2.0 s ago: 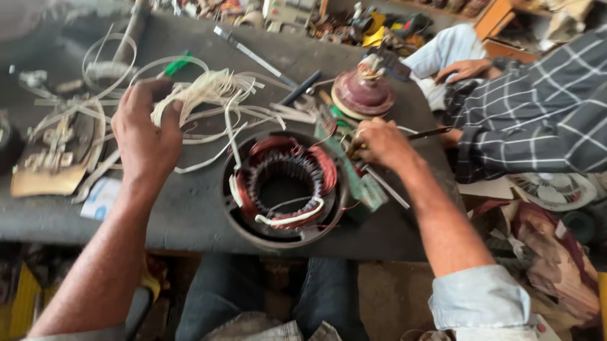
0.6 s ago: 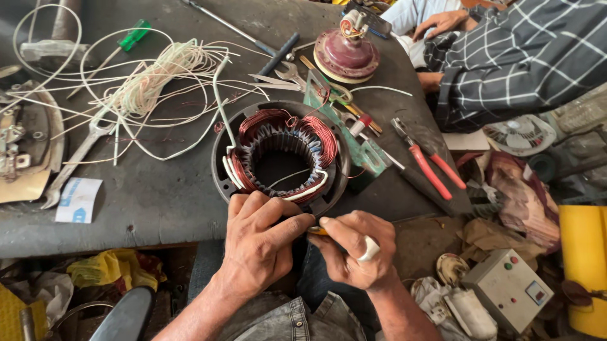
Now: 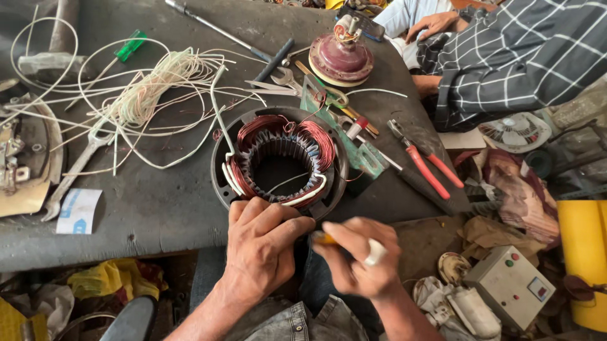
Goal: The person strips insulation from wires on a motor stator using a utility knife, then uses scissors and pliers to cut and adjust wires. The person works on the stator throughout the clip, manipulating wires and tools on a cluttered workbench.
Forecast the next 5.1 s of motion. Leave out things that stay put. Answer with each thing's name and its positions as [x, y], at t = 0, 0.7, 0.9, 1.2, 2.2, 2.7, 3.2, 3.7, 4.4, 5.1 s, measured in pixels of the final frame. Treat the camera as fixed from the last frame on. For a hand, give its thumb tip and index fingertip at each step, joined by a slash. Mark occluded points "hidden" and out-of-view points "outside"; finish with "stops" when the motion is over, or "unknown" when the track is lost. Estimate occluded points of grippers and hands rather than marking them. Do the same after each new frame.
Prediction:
yellow-handled blade knife: [325, 239] [364, 260] [318, 233] [315, 244] [306, 280] [311, 276] [323, 278] [321, 244] [323, 234] [321, 254]
left hand: [292, 234]/[312, 221] [287, 231]/[305, 218] [290, 231]/[309, 220] [290, 231]/[308, 220] [298, 231]/[303, 218] [299, 226]/[303, 216] [302, 224]/[305, 215] [303, 219]/[306, 210] [304, 219]/[308, 210] [297, 227]/[308, 217]
right hand: [320, 241]/[331, 227] [338, 246]/[356, 230] [315, 232]/[330, 222] [337, 262]/[355, 248] [326, 250]/[314, 231] [321, 249]/[314, 228] [325, 250]/[322, 224] [323, 251]/[329, 215] [317, 248]/[321, 223] [330, 255]/[331, 243]

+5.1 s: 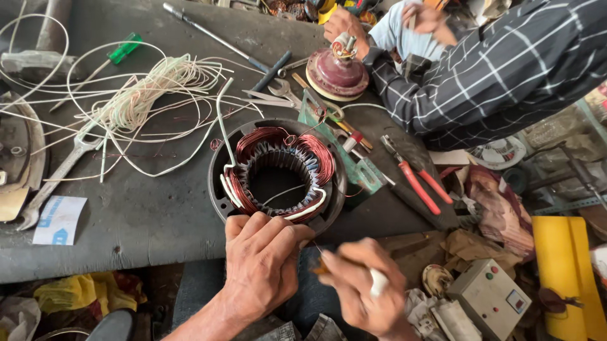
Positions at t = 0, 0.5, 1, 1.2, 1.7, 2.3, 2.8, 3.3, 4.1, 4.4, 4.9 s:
yellow-handled blade knife: [321, 269] [397, 232] [398, 226] [442, 243] [405, 233] [372, 253] [351, 266] [317, 249] [346, 263] [412, 256] [417, 226]
right hand: [329, 270]/[331, 258] [328, 266]/[323, 254] [327, 261]/[320, 251] [341, 268]/[342, 259] [335, 281]/[334, 266] [340, 282]/[341, 267] [354, 264]/[357, 229] [308, 254]/[325, 236] [343, 259]/[358, 249] [316, 251]/[322, 238] [322, 249]/[318, 251]

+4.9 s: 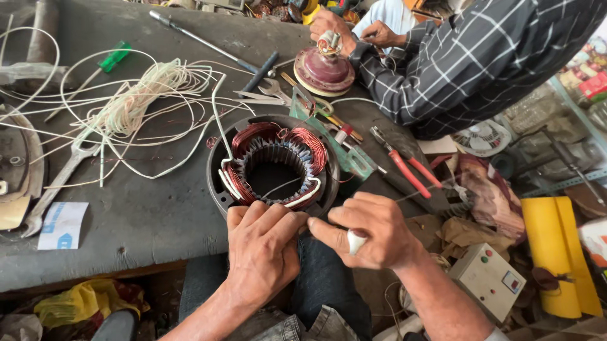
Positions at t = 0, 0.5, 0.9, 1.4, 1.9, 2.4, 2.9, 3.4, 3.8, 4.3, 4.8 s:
yellow-handled blade knife: [403, 199] [315, 232] [359, 247] [317, 282] [321, 274] [389, 209] [391, 202] [348, 242] [327, 236] [366, 217] [414, 194]
left hand: [293, 231]/[308, 217] [296, 229]/[308, 219] [302, 225]/[310, 218] [300, 224]/[306, 219] [302, 223]/[309, 218] [300, 227]/[311, 221] [298, 229]/[310, 221] stops
right hand: [318, 229]/[314, 229] [319, 227]/[318, 220] [353, 255]/[358, 232] [330, 247]/[321, 230] [317, 250]/[316, 226] [331, 236]/[325, 231] [326, 237]/[322, 231] [351, 231]/[351, 221] [334, 232]/[340, 217] [338, 247]/[348, 232] [324, 236]/[326, 233]

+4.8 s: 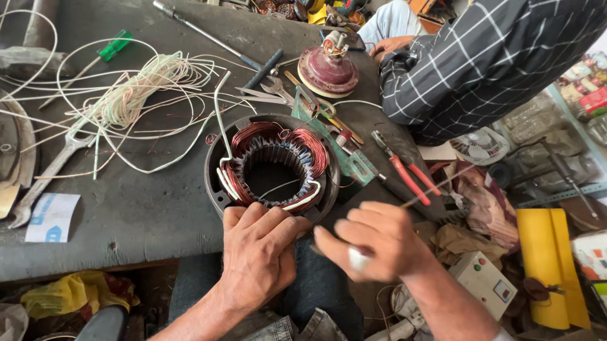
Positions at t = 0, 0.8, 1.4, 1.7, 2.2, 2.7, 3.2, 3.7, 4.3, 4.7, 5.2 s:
yellow-handled blade knife: [410, 203] [421, 254] [342, 257] [338, 269] [329, 230] [370, 209] [355, 192] [358, 204] [358, 209] [384, 203] [385, 252]
left hand: [292, 234]/[308, 223] [296, 230]/[297, 222] [268, 217]/[246, 196] [298, 229]/[295, 225] [302, 231]/[305, 224] [295, 220]/[301, 202] [324, 184]/[333, 177] [322, 198]/[339, 191] [329, 193]/[336, 189] [328, 191]/[340, 189] [326, 188]/[336, 188]
right hand: [317, 240]/[319, 238] [406, 251]/[419, 240] [340, 258]/[341, 248] [328, 277]/[330, 250] [320, 232]/[333, 214] [361, 209]/[381, 185] [338, 186]/[353, 166] [345, 199]/[354, 186] [341, 200]/[351, 199] [363, 197]/[381, 189] [358, 234]/[389, 224]

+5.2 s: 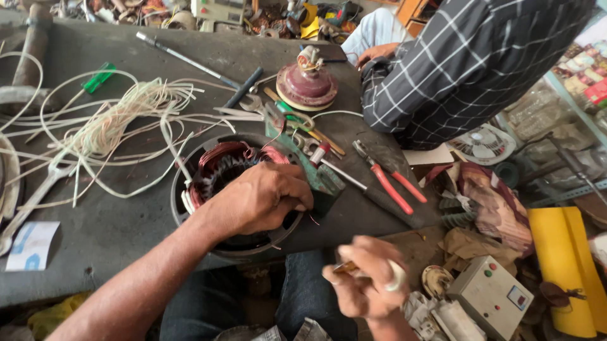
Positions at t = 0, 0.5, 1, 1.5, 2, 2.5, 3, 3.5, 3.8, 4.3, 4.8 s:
yellow-handled blade knife: [347, 268] [310, 215] [307, 216] [365, 260] [304, 266] [321, 275] [380, 252] [364, 242] [314, 217] [320, 219] [343, 238]
left hand: [296, 204]/[306, 203] [294, 208]/[302, 205] [293, 208]/[303, 205] [301, 215]/[302, 208] [301, 213]/[299, 203] [302, 215]/[299, 202] [302, 208]/[301, 198] [299, 205]/[301, 198] [300, 203]/[300, 197] [299, 206]/[301, 198] [301, 209]/[301, 202]
right hand: [322, 251]/[349, 239] [304, 219]/[315, 206] [307, 219]/[315, 209] [355, 255]/[358, 229] [325, 226]/[314, 213] [341, 240]/[334, 221] [371, 237]/[376, 215] [338, 240]/[344, 219] [307, 229]/[315, 206] [310, 230]/[315, 206] [328, 245]/[333, 218]

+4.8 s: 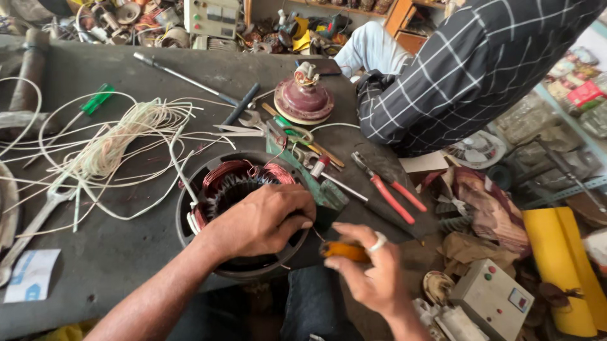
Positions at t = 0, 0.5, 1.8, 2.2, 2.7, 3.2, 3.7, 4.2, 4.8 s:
yellow-handled blade knife: [347, 251] [361, 285] [314, 250] [351, 258] [342, 273] [418, 213] [400, 204] [327, 242] [329, 228]
right hand: [333, 259]/[337, 232] [341, 257]/[340, 237] [314, 260]/[320, 233] [344, 263]/[352, 241] [340, 270]/[343, 252] [328, 255]/[326, 244] [330, 250]/[321, 238] [313, 241]/[327, 227] [315, 226]/[328, 213]

